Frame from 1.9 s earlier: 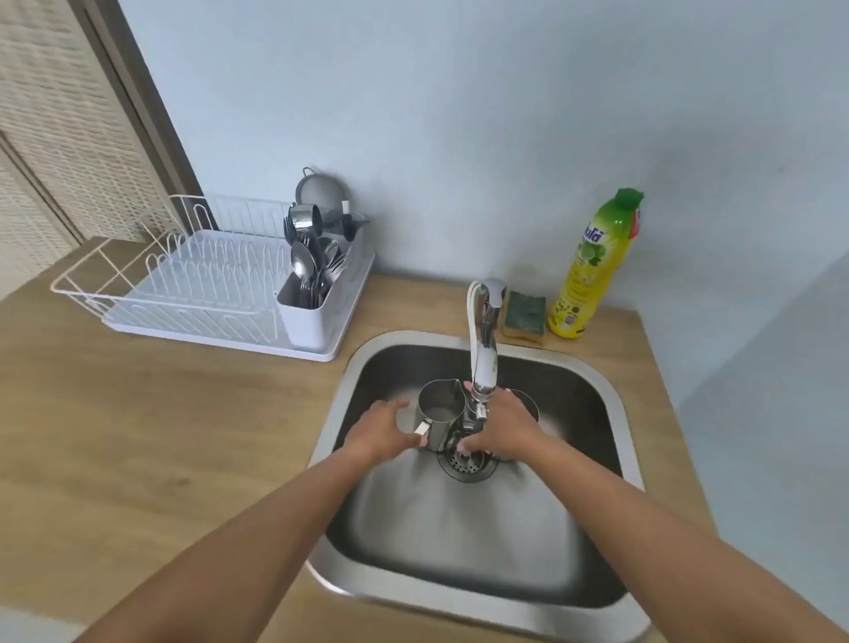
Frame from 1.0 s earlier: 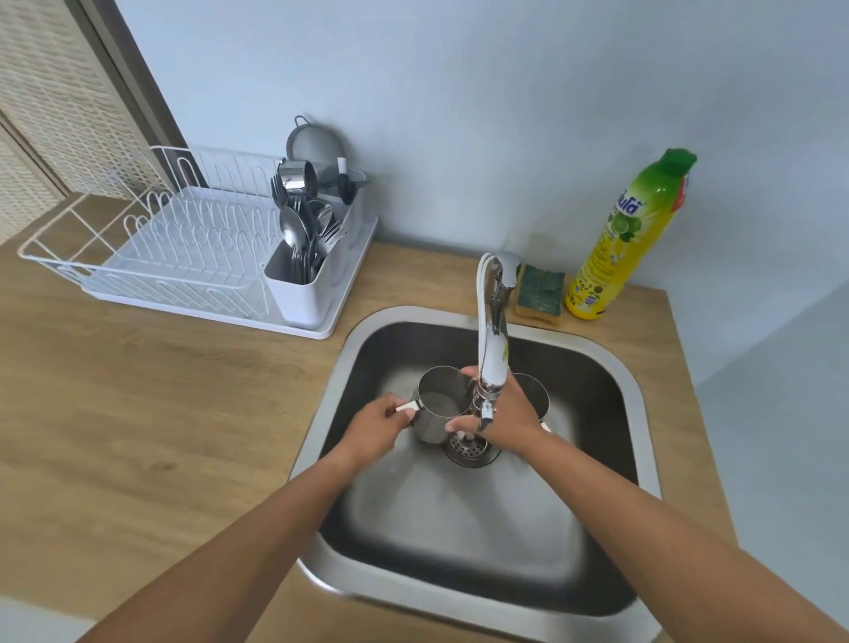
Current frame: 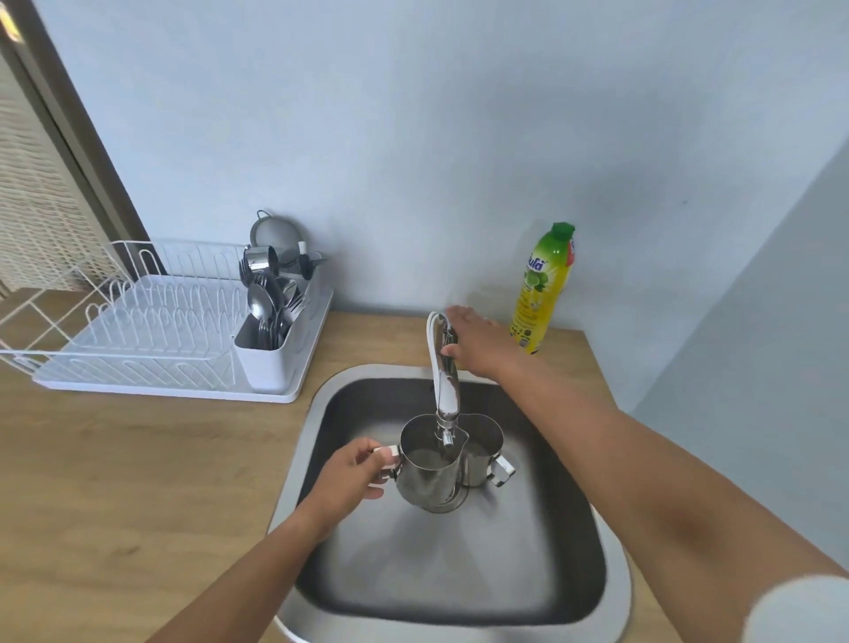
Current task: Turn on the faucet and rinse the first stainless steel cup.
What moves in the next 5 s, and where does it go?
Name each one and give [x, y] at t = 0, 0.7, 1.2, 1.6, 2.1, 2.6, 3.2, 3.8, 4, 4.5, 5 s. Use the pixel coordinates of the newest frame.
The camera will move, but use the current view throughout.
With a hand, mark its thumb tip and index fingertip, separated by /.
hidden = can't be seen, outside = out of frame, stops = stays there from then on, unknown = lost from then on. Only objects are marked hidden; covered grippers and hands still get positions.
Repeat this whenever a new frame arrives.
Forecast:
stainless steel cup: [430, 460] [431, 458] [432, 467] [428, 473] [443, 489] [446, 456] [395, 492] [462, 491] [466, 457] [440, 441] [417, 502]
left hand: [390, 451]/[388, 463] [387, 449]/[386, 463] [389, 459]/[386, 472] [386, 465]/[383, 478] [397, 479]/[398, 495] [402, 468]/[396, 475] [363, 447]/[359, 462] [420, 491]/[423, 502] [431, 474]/[433, 479] [405, 444]/[408, 447] [377, 452]/[380, 469]
right hand: [444, 345]/[446, 306] [451, 334]/[443, 311] [452, 326]/[444, 314] [464, 336]/[458, 310] [438, 514]/[454, 453] [441, 498]/[453, 431] [393, 511]/[413, 470] [444, 508]/[471, 439] [461, 492]/[477, 421] [433, 481]/[455, 416] [420, 511]/[438, 471]

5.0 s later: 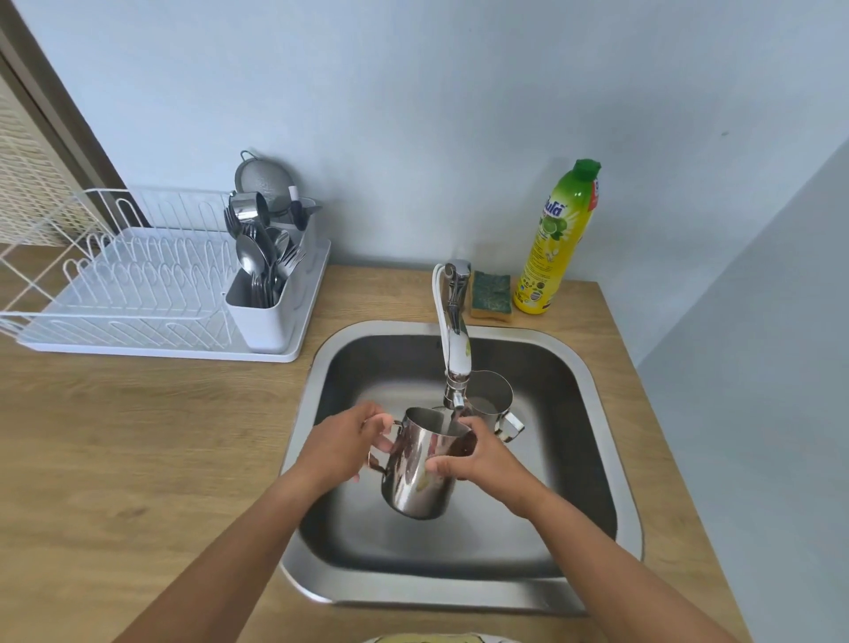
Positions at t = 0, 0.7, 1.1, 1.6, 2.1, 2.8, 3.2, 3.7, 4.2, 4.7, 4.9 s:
stainless steel cup: [426, 461] [469, 415] [420, 426] [434, 451] [436, 464] [443, 465] [452, 468] [464, 414] [425, 400] [417, 462] [443, 473]
left hand: [384, 412]/[387, 430] [422, 419]/[426, 425] [387, 396]/[386, 409] [391, 425]/[392, 436] [389, 424]/[394, 438] [393, 432]/[395, 456] [404, 448]/[406, 461] [428, 431]/[430, 430] [395, 403]/[398, 400] [383, 409]/[384, 427] [395, 428]/[393, 449]
right hand: [429, 470]/[447, 430] [463, 452]/[477, 383] [425, 458]/[443, 400] [433, 460]/[444, 411] [437, 451]/[446, 425] [437, 409]/[441, 444] [428, 462]/[459, 435] [457, 456]/[472, 377] [424, 439]/[448, 383] [420, 465]/[441, 433] [437, 463]/[459, 435]

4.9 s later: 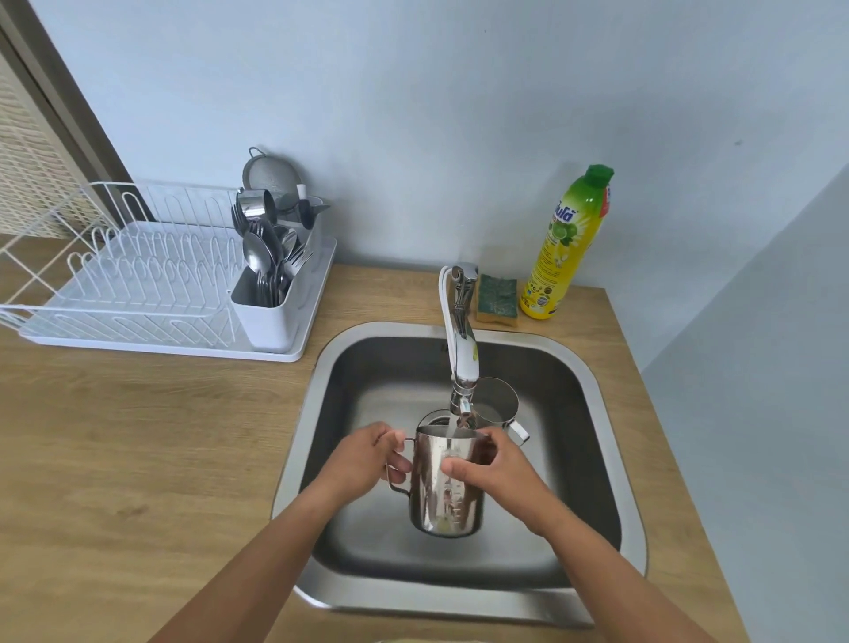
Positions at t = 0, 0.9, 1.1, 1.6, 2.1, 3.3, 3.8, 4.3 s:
stainless steel cup: [447, 479] [452, 411] [427, 419] [450, 469] [484, 438] [440, 466] [443, 479] [443, 479]
left hand: [399, 432]/[397, 453] [413, 407]/[410, 414] [400, 394]/[393, 409] [404, 424]/[403, 441] [435, 432]/[435, 440] [398, 446]/[399, 455] [390, 440]/[394, 464] [395, 445]/[397, 471]
right hand: [442, 469]/[464, 441] [452, 453]/[468, 387] [430, 457]/[453, 397] [439, 469]/[462, 420] [468, 466]/[486, 392] [443, 485]/[452, 429] [431, 451]/[447, 452] [433, 423]/[445, 457]

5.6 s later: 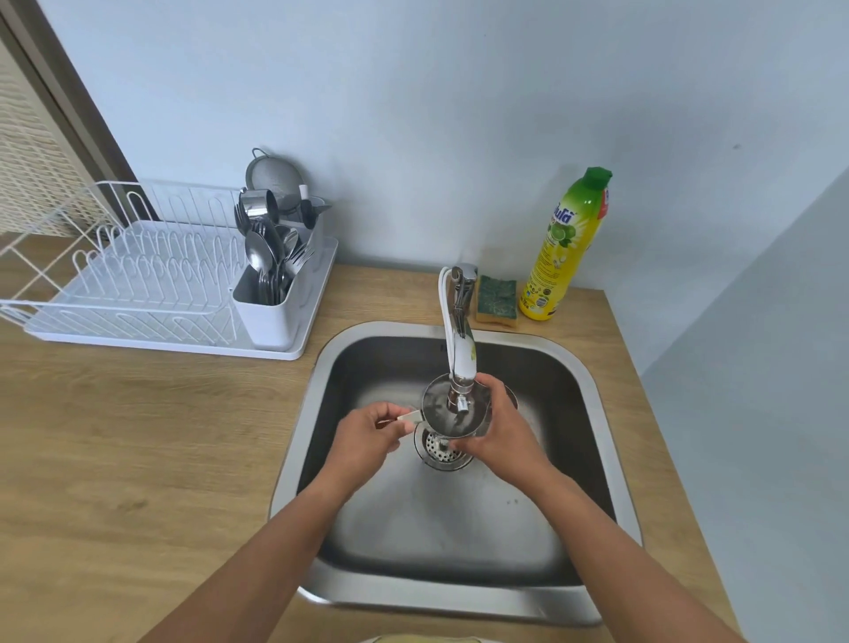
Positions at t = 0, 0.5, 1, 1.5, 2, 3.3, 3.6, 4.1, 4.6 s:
stainless steel cup: [455, 408] [408, 448] [470, 480] [476, 423] [436, 442] [442, 472] [441, 474] [446, 473] [462, 458]
left hand: [408, 424]/[410, 419] [380, 400]/[379, 410] [415, 445]/[418, 460] [425, 418]/[427, 424] [402, 396]/[401, 410] [394, 426]/[396, 446] [391, 430]/[393, 455] [399, 431]/[398, 454] [417, 449]/[414, 455]
right hand: [446, 448]/[467, 380] [409, 464]/[435, 424] [449, 461]/[479, 436] [466, 451]/[486, 385] [446, 451]/[461, 410] [441, 438]/[455, 434] [439, 424]/[446, 454] [440, 420]/[445, 446] [444, 475]/[470, 409]

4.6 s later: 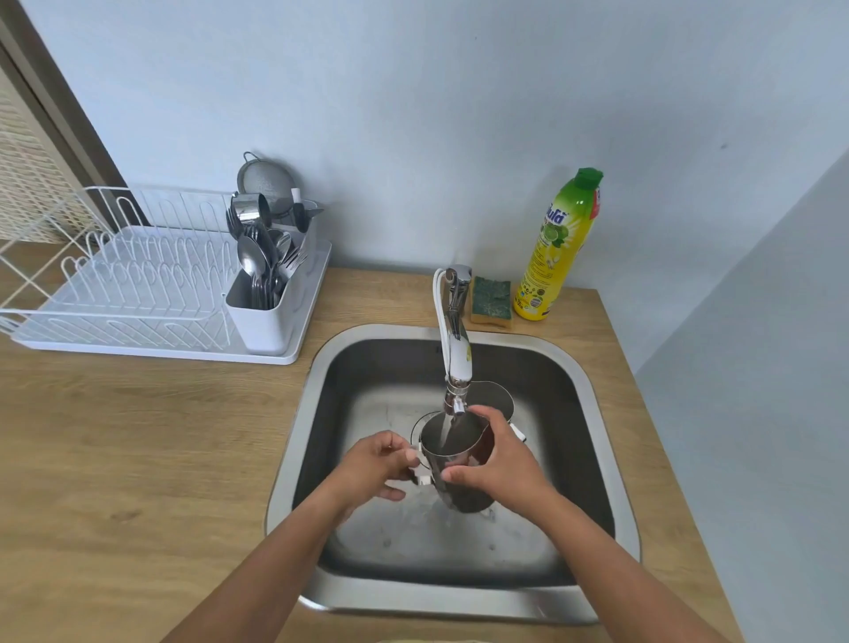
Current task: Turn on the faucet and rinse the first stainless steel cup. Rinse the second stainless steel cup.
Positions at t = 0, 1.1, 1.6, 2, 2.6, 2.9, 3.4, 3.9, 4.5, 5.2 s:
stainless steel cup: [459, 460] [447, 477] [439, 495] [425, 496] [392, 414] [392, 398] [383, 400] [388, 407] stops
stainless steel cup: [490, 404] [490, 404] [490, 404] [490, 404] [486, 415] [485, 414] [483, 414] [460, 442] [468, 441] [427, 425]
left hand: [414, 452]/[411, 458] [394, 438]/[398, 451] [397, 460]/[400, 481] [387, 455]/[388, 477] [364, 408]/[363, 416] [368, 406]/[362, 413] [359, 416]/[353, 416] [418, 441]/[401, 395] [452, 477]/[448, 418] [428, 445]/[412, 380]
right hand: [441, 477]/[466, 410] [438, 444]/[454, 434] [436, 436]/[438, 462] [432, 442]/[434, 482] [508, 428]/[527, 423] [500, 427]/[507, 431] [504, 433]/[496, 447] [493, 452]/[489, 468] [500, 448]/[492, 462] [464, 428]/[450, 438]

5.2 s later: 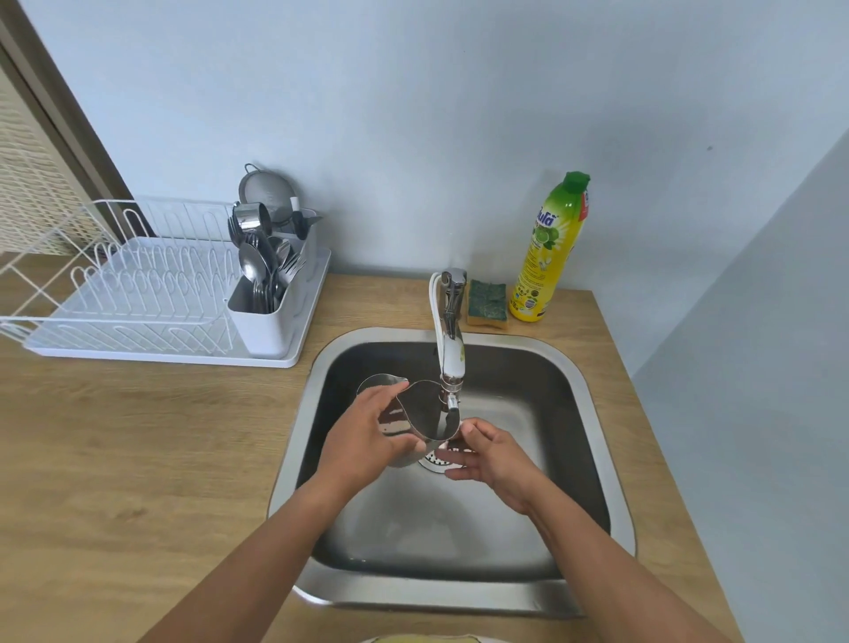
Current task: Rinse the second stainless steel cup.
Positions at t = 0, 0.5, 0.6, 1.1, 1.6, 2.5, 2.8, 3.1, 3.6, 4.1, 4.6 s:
stainless steel cup: [419, 418] [435, 481] [449, 482] [466, 431] [444, 442] [437, 477] [433, 485] [433, 493] [456, 491] [465, 435] [429, 405]
left hand: [424, 442]/[408, 379] [427, 470]/[426, 457] [436, 477]/[434, 463] [451, 465]/[446, 414] [437, 471]/[431, 418] [431, 442]/[424, 455] [420, 438]/[418, 468] [419, 439]/[410, 481] [436, 472]/[428, 468] [446, 471]/[442, 419] [427, 440]/[411, 377]
right hand: [460, 426]/[447, 436] [474, 436]/[478, 465] [484, 436]/[488, 463] [506, 428]/[499, 442] [489, 440]/[481, 452] [478, 441]/[478, 458] [472, 448]/[471, 473] [468, 454]/[471, 484] [483, 435]/[488, 461] [502, 426]/[505, 443] [472, 416]/[472, 423]

